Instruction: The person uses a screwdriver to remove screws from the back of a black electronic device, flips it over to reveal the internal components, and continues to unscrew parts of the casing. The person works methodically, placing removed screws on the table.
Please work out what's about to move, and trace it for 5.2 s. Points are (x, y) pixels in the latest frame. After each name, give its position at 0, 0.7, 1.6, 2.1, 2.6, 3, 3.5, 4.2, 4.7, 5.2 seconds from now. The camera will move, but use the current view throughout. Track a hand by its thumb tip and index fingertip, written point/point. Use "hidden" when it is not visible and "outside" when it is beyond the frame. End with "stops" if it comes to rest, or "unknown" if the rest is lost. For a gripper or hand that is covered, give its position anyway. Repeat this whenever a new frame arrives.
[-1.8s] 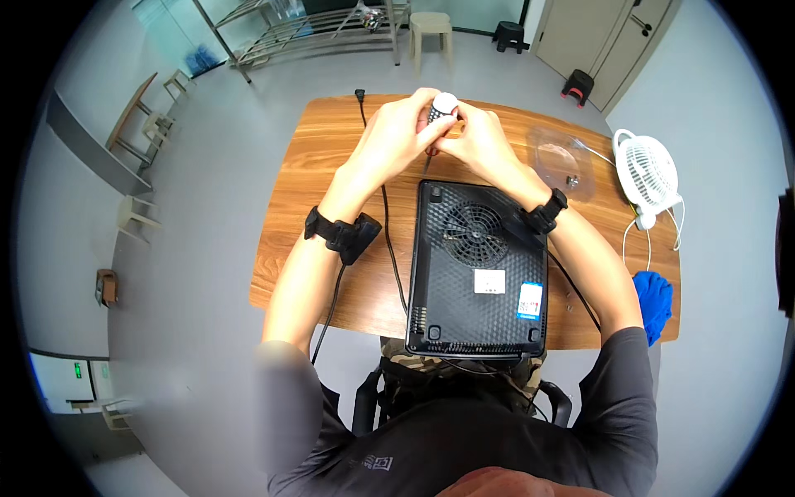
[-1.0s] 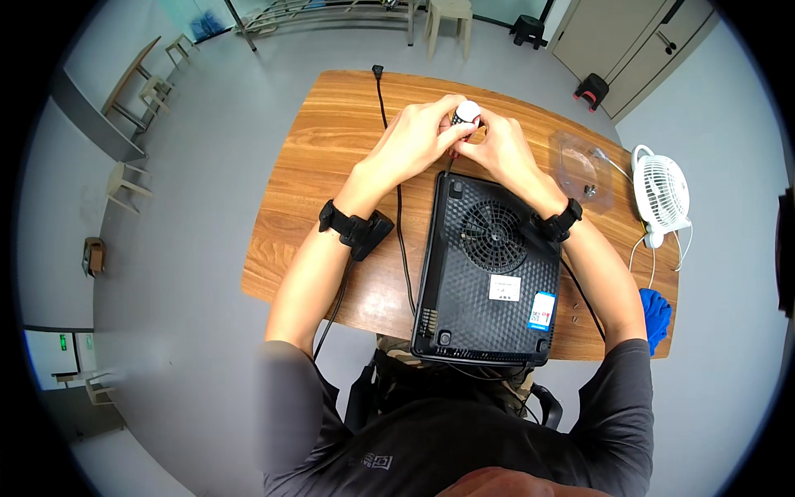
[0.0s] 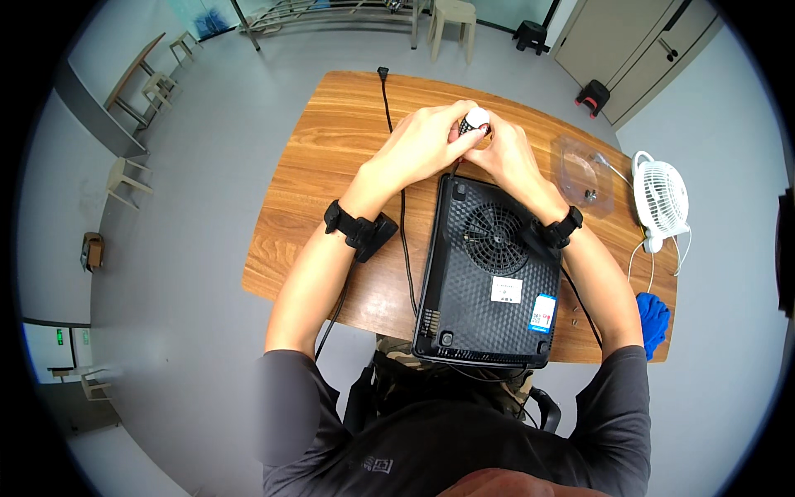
left hand: (483, 138)/(476, 113) (486, 145)/(465, 125) (492, 143)/(477, 124) (486, 145)/(474, 127) (484, 151)/(471, 134) (485, 139)/(465, 122) (471, 136)/(474, 119) (481, 128)/(466, 112) (471, 126)/(453, 111) (474, 133)/(454, 122)
right hand: (460, 146)/(471, 125) (460, 155)/(466, 131) (466, 149)/(477, 128) (464, 154)/(476, 131) (462, 158)/(476, 135) (462, 148)/(479, 128) (463, 159)/(469, 144) (471, 134)/(472, 118) (462, 132)/(474, 121) (460, 152)/(467, 131)

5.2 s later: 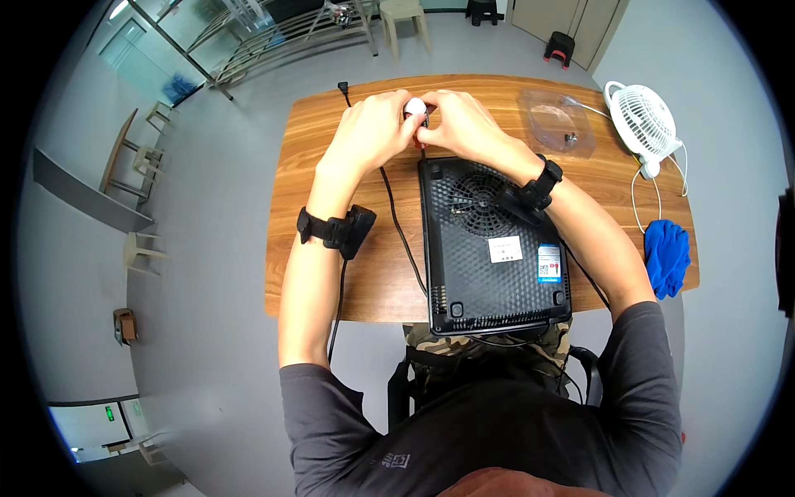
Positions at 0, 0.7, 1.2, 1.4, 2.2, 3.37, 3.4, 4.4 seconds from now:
left hand: (423, 114)/(405, 110) (423, 103)/(405, 100) (428, 99)/(409, 95) (429, 99)/(409, 96) (438, 100)/(409, 95) stops
right hand: (420, 134)/(421, 114) (420, 118)/(421, 103) (417, 117)/(418, 107) (420, 109)/(425, 93) (424, 114)/(426, 93) (418, 120)/(426, 88) (418, 120)/(427, 90) (427, 127)/(427, 98)

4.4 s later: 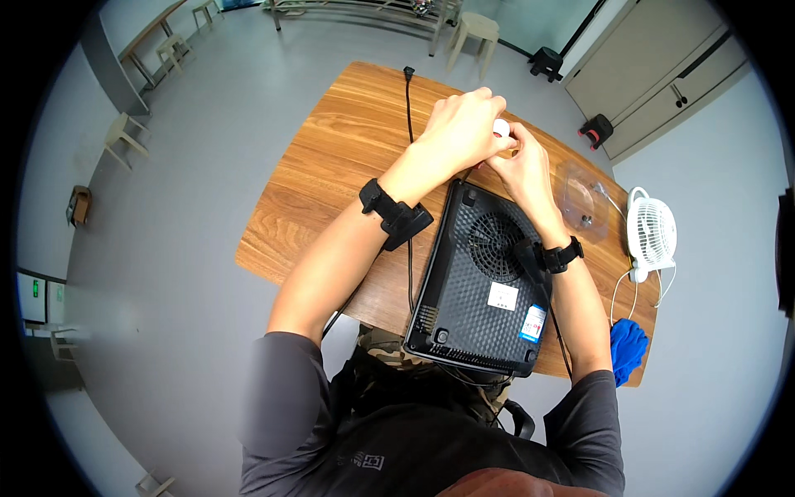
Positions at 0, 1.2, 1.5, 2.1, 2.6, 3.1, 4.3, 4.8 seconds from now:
left hand: (510, 139)/(488, 118) (504, 141)/(492, 117) (501, 143)/(481, 122) (497, 144)/(482, 121) (497, 145)/(479, 117) (501, 147)/(484, 125) (496, 139)/(471, 120) (501, 148)/(491, 121)

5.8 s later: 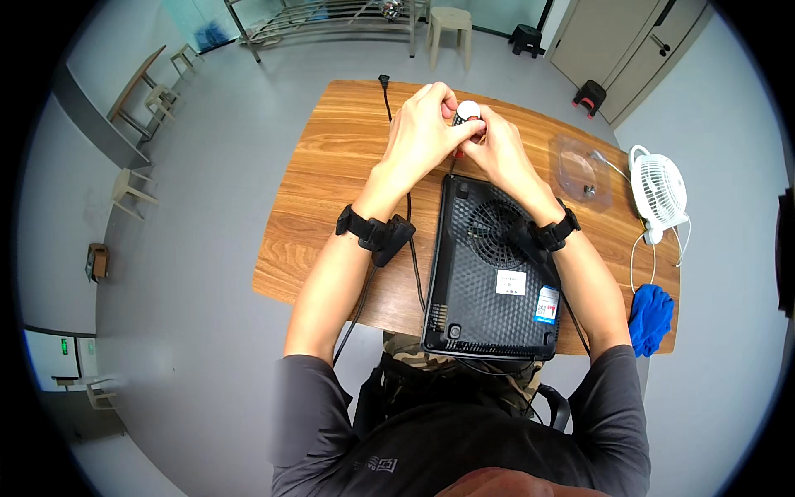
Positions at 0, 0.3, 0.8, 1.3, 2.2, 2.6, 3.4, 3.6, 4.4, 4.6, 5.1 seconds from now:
red and white screwdriver: (463, 129) (467, 129) (487, 128) (514, 137) (605, 205) (605, 257) (593, 271) (594, 272) (607, 279) stops
small silver screw: hidden hidden hidden (450, 175) hidden hidden hidden hidden (575, 301) stops
left hand: (478, 127)/(447, 113) (477, 126)/(454, 111) (442, 149)/(441, 142) (446, 178)/(449, 173) (444, 171)/(440, 171) (446, 173)/(443, 175) (565, 275)/(562, 272) (565, 286)/(560, 285) (538, 302)/(537, 293) (453, 275)/(446, 266) (442, 311)/(423, 268)
right hand: (461, 137)/(465, 119) (467, 134)/(470, 116) (480, 126)/(495, 114) (507, 134)/(519, 126) (598, 193)/(612, 191) (597, 245)/(610, 240) (586, 261)/(601, 249) (586, 268)/(601, 256) (595, 308)/(612, 293) (570, 317)/(577, 301) (533, 321)/(557, 292)

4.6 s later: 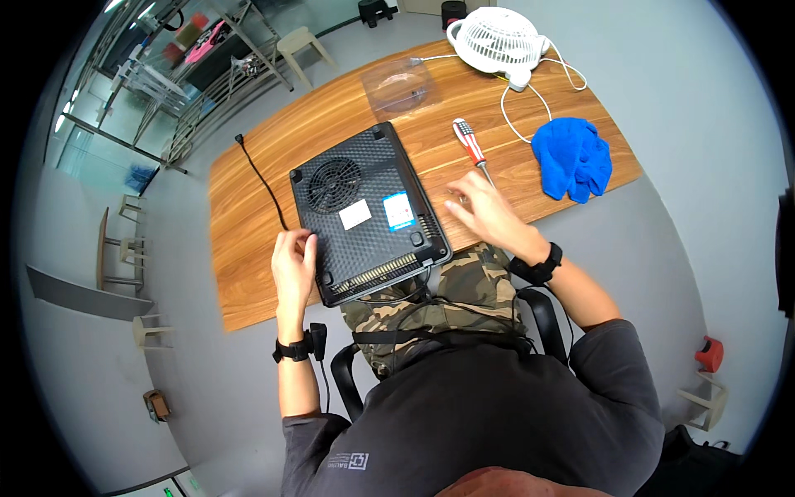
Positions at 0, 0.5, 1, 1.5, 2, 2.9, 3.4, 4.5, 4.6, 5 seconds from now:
black induction cooker base with copper coil: (365, 212) (366, 209) (365, 211) (364, 211) (363, 211) (363, 211) (354, 202) (336, 203) (325, 202) (307, 203)
left hand: (314, 239)/(307, 235) (339, 271)/(309, 248) (347, 279)/(310, 246) (360, 293)/(309, 247) (362, 298)/(310, 247) (362, 296)/(310, 248) (360, 296)/(309, 247) (367, 277)/(318, 235) (358, 272)/(305, 232) (342, 275)/(289, 246)
right hand: (448, 207)/(452, 189) (418, 234)/(430, 194) (418, 257)/(427, 193) (421, 269)/(426, 194) (418, 269)/(425, 197) (416, 269)/(420, 194) (401, 257)/(393, 187) (400, 215)/(365, 167) (380, 211)/(343, 165) (345, 238)/(321, 189)

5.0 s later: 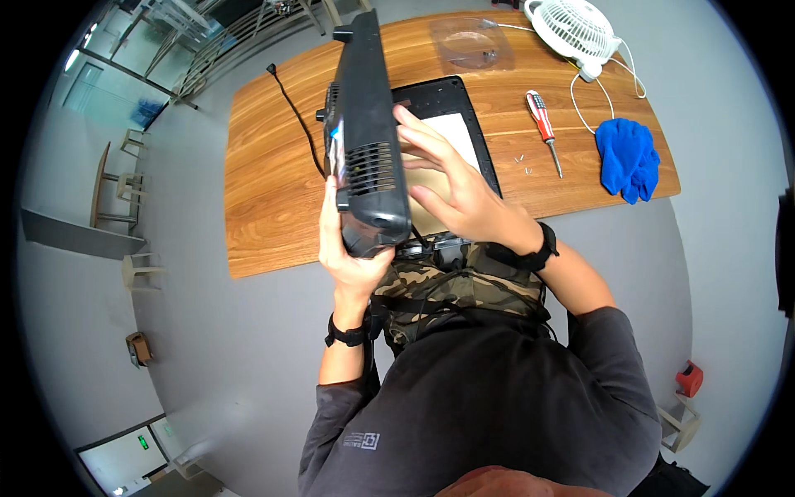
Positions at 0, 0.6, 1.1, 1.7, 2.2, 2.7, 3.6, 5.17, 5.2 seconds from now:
black induction cooker base with copper coil: (364, 139) (293, 152) (270, 170) (365, 153) (402, 154) (423, 163) stops
left hand: (390, 230)/(333, 186) (301, 237)/(284, 222) (250, 252)/(265, 244) (310, 228)/(324, 209) (353, 252)/(368, 229) (351, 197)/(354, 203) (349, 201)/(350, 206) (353, 217)/(346, 224) (353, 218)/(345, 226)
right hand: (416, 187)/(405, 122) (414, 223)/(423, 223) (414, 217)/(422, 219) (433, 183)/(427, 178) (486, 177)/(469, 171) (508, 177)/(490, 176) (494, 171)/(490, 176) (493, 175)/(499, 182) (493, 175)/(499, 182)

